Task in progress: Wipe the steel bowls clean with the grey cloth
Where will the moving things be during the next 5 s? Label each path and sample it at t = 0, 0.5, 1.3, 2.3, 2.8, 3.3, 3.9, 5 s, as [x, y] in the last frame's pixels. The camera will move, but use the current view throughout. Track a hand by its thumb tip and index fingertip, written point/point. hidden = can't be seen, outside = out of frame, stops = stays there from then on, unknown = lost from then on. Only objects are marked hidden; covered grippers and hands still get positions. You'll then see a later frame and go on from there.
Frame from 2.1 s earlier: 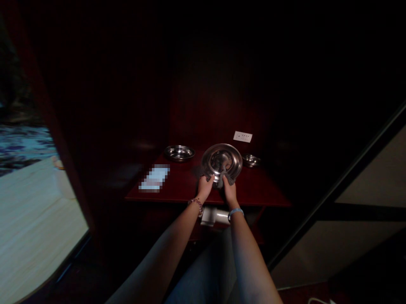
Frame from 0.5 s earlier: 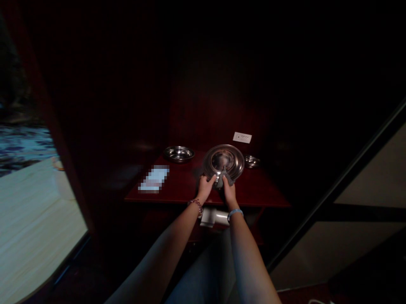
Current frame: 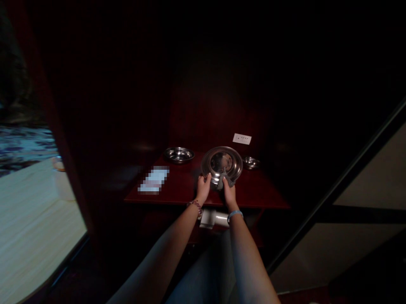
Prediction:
left hand: [210, 174]/[211, 175] [220, 180]/[220, 179] unknown

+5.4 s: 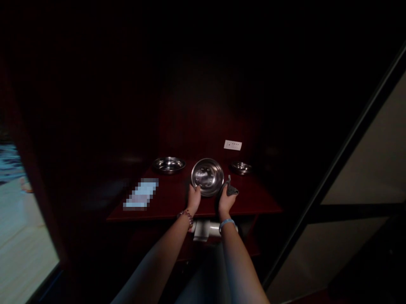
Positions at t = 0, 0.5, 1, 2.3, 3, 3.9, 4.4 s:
large steel bowl: [207, 177] [210, 179] [214, 185] stops
grey cloth: [232, 188] [229, 188] [225, 183] [216, 196] [210, 178] [215, 188] [219, 195]
left hand: [199, 185]/[198, 180] [199, 181]/[198, 178] [201, 181]/[204, 181] stops
right hand: [227, 185]/[230, 186] [224, 189]/[231, 186] [225, 185]/[227, 178] [220, 199]/[217, 200] [218, 186]/[208, 185] unknown

